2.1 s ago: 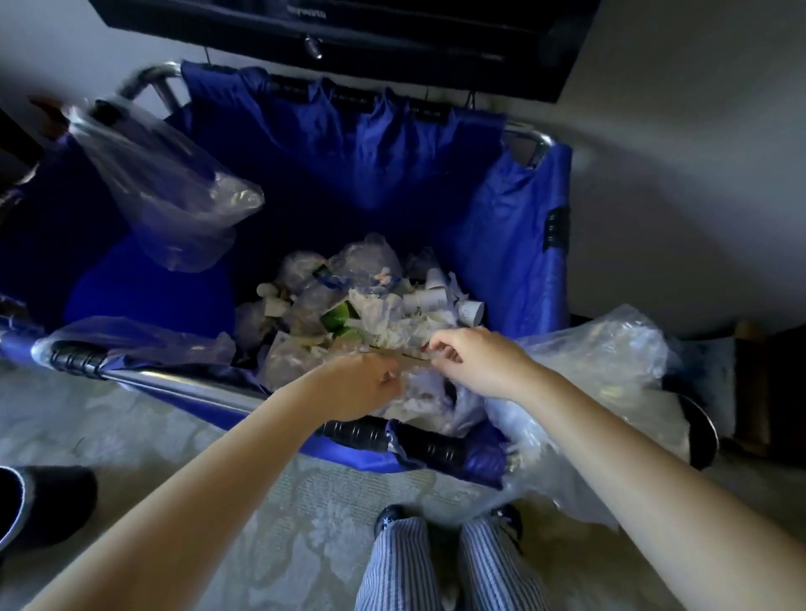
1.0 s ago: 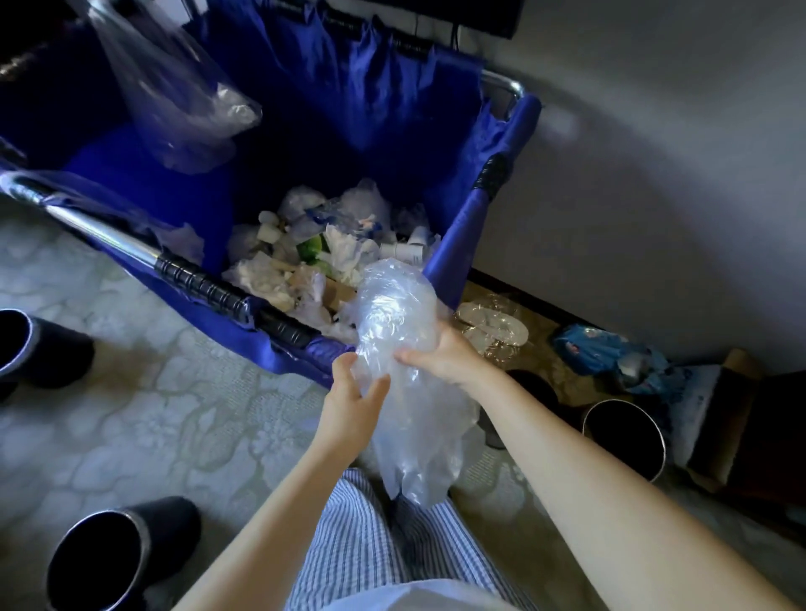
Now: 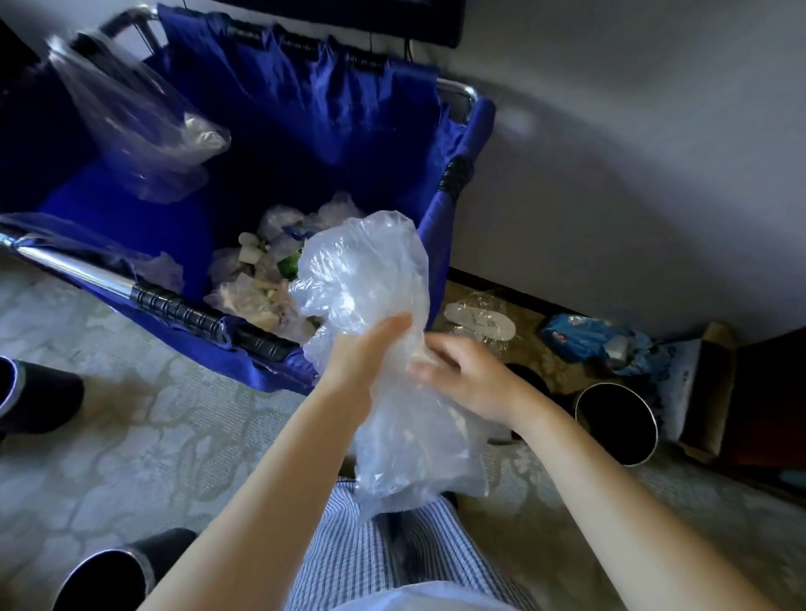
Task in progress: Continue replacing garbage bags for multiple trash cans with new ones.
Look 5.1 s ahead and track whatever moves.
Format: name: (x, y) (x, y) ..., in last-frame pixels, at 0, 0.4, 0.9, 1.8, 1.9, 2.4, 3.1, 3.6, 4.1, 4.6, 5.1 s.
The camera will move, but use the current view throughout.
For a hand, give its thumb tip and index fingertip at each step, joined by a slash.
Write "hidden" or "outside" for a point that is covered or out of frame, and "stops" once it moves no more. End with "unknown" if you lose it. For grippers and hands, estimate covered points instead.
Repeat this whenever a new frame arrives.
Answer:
bundle of clear plastic bags: (390, 359) (466, 353) (484, 400) outside outside hidden hidden hidden hidden hidden hidden
left hand: (411, 318)/(406, 326) (500, 350)/(507, 319) (549, 392)/(556, 409) outside outside unknown
right hand: (398, 361)/(397, 364) (483, 305)/(485, 281) (533, 365)/(529, 361) outside outside unknown

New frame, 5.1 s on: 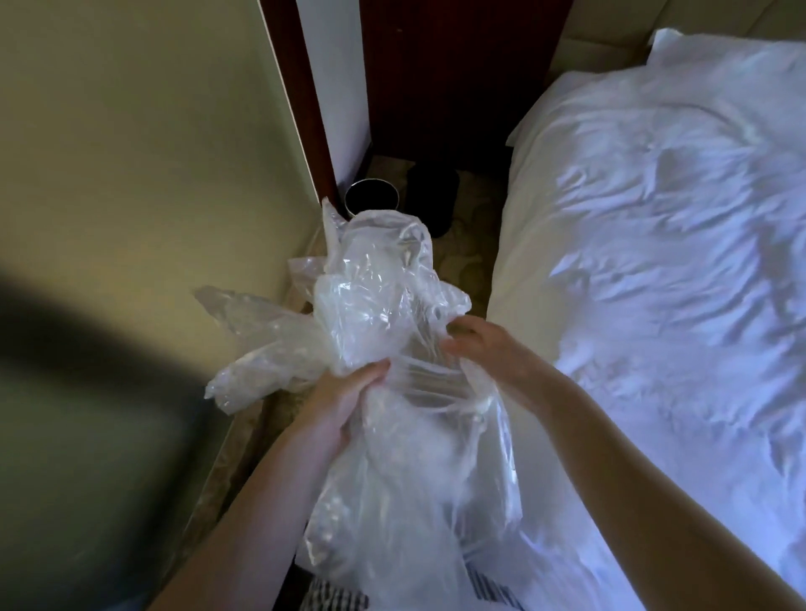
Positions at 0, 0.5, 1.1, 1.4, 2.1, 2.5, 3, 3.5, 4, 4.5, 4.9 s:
bundle of clear plastic bags: (378, 391) (379, 168) (395, 88) (421, 52) (388, 27) (408, 72) (412, 215) (408, 299) (411, 297) (438, 277) (438, 277)
single clear garbage bag: hidden hidden (451, 78) (464, 51) (427, 34) (434, 53) (444, 178) (445, 254) (440, 256) (420, 196) (446, 145)
left hand: (389, 367)/(385, 368) (398, 144)/(400, 155) (405, 74)/(410, 80) (429, 34)/(424, 57) (392, 9)/(392, 27) (413, 53)/(400, 73) (415, 192)/(416, 207) (419, 277)/(416, 288) (422, 284)/(422, 300) (419, 225)/(420, 243) (458, 156)/(442, 183)
right hand: (435, 342)/(437, 330) (426, 126)/(428, 136) (482, 72)/(479, 71) (484, 34)/(482, 37) (394, 13)/(393, 31) (404, 50)/(401, 54) (413, 179)/(413, 176) (416, 242)/(414, 243) (417, 246)/(415, 246) (404, 179)/(408, 177) (435, 126)/(437, 132)

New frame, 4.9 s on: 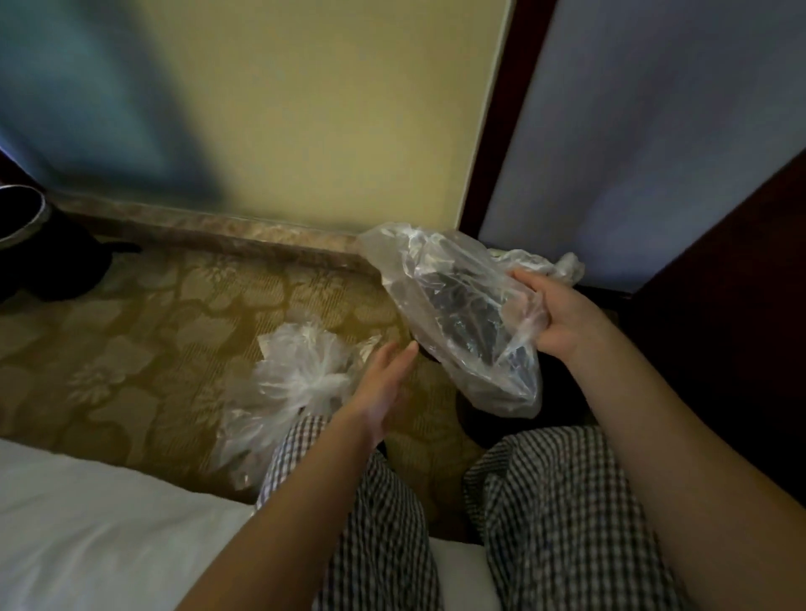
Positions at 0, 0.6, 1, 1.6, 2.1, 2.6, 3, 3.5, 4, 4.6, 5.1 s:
single clear garbage bag: (466, 315) (496, 423) (451, 537) (464, 599) (457, 490) (498, 491) (487, 501) (499, 521) (527, 558) (561, 557) (507, 538)
left hand: (421, 339)/(404, 340) (379, 424)/(401, 442) (419, 491)/(415, 527) (445, 521)/(472, 585) (351, 472)/(360, 482) (302, 449)/(308, 455) (312, 460)/(326, 445) (375, 395)/(375, 437) (406, 430)/(411, 424) (506, 456)/(464, 492) (430, 450)/(434, 483)
right hand: (504, 273)/(485, 279) (604, 337)/(602, 343) (486, 429)/(484, 451) (460, 506)/(465, 536) (590, 466)/(574, 464) (679, 465)/(729, 493) (694, 464)/(688, 472) (462, 501)/(484, 374) (554, 434)/(539, 494) (624, 371)/(574, 375) (648, 425)/(596, 406)

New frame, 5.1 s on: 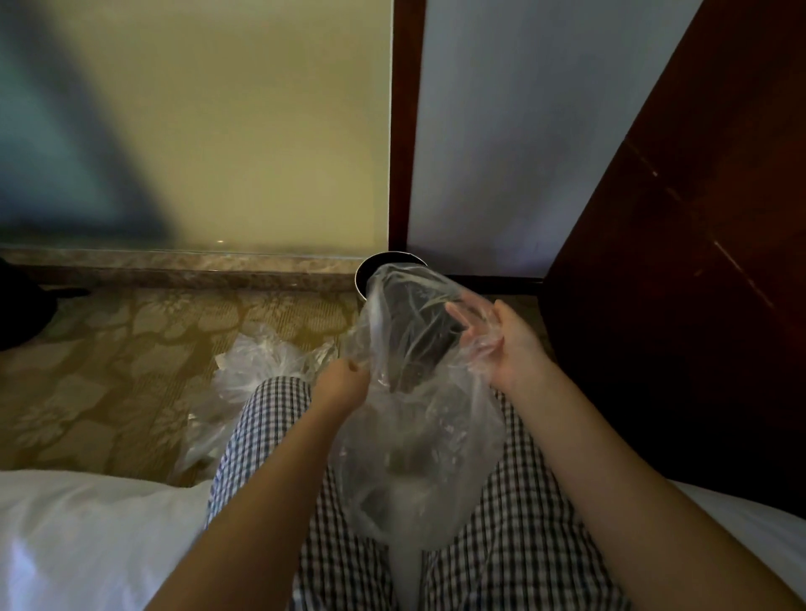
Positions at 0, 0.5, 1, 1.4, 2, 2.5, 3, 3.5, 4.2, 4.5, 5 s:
single clear garbage bag: (416, 409) (438, 407) (451, 376) (449, 318) (465, 296) (452, 340) (465, 346) (478, 350) (459, 352) (464, 342) (465, 338)
left hand: (359, 369)/(362, 388) (362, 378)/(354, 384) (374, 315)/(370, 333) (370, 279)/(379, 285) (396, 259)/(406, 252) (396, 291)/(404, 304) (421, 309)/(416, 321) (446, 323)/(442, 333) (442, 320)/(438, 326) (412, 304)/(403, 314) (440, 301)/(431, 293)
right hand: (491, 305)/(454, 295) (522, 321)/(492, 315) (541, 296)/(523, 291) (550, 266)/(538, 259) (545, 264)/(532, 261) (501, 309)/(493, 313) (504, 310)/(496, 313) (508, 321)/(501, 323) (457, 341)/(454, 348) (496, 321)/(491, 325) (490, 300)/(496, 292)

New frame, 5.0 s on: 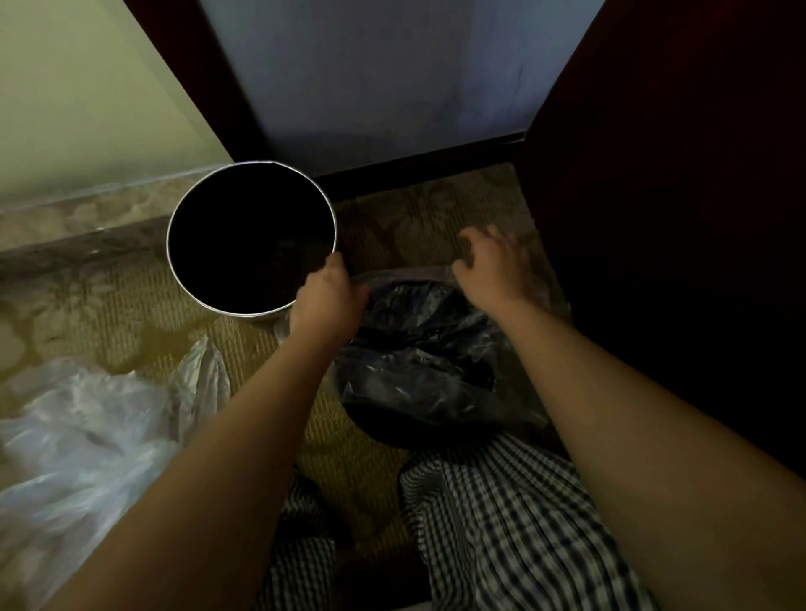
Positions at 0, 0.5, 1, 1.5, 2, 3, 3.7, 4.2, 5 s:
single clear garbage bag: (422, 346) (417, 347) (410, 356) (414, 357) (411, 365) (412, 360) (432, 357) (439, 358) (413, 363)
left hand: (358, 284)/(334, 263) (339, 300)/(344, 310) (331, 332)/(326, 343) (380, 411)/(384, 378) (348, 464)/(368, 427) (317, 372)/(326, 368) (325, 350)/(341, 344) (321, 350)/(349, 351) (315, 371)/(326, 371)
right hand: (457, 254)/(465, 224) (456, 283)/(456, 284) (456, 289)/(461, 279) (430, 401)/(430, 399) (472, 470)/(462, 441) (517, 342)/(515, 349) (365, 378)/(381, 352) (391, 386)/(397, 381) (429, 338)/(425, 335)

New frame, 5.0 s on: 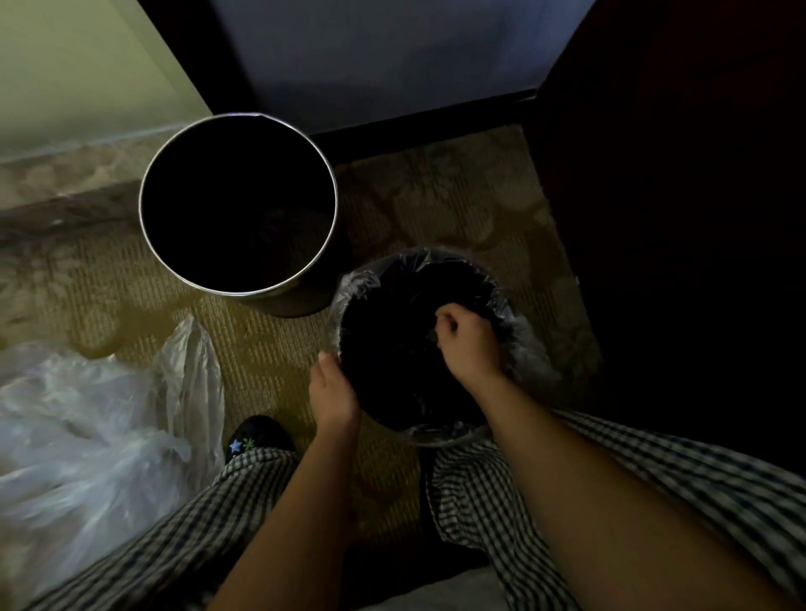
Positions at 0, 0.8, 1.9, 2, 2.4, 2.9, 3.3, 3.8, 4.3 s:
single clear garbage bag: (426, 343) (430, 349) (416, 346) (407, 355) stops
black trash can sleeve with silver rim: (243, 212) (243, 212) (243, 212) (243, 212) (246, 214) (228, 211) (87, 170) (440, 453) (505, 403)
left hand: (319, 352)/(329, 351) (402, 444)/(395, 461) (302, 353)/(321, 376) (281, 319)/(290, 338) (189, 261)/(202, 289) (130, 256)/(166, 264) outside unknown
right hand: (442, 315)/(436, 311) (534, 392)/(531, 390) (507, 273)/(501, 286) (482, 253)/(479, 259) (323, 209)/(341, 224) (324, 212)/(328, 232) (329, 189)/(336, 248) outside (705, 405)/(757, 503)

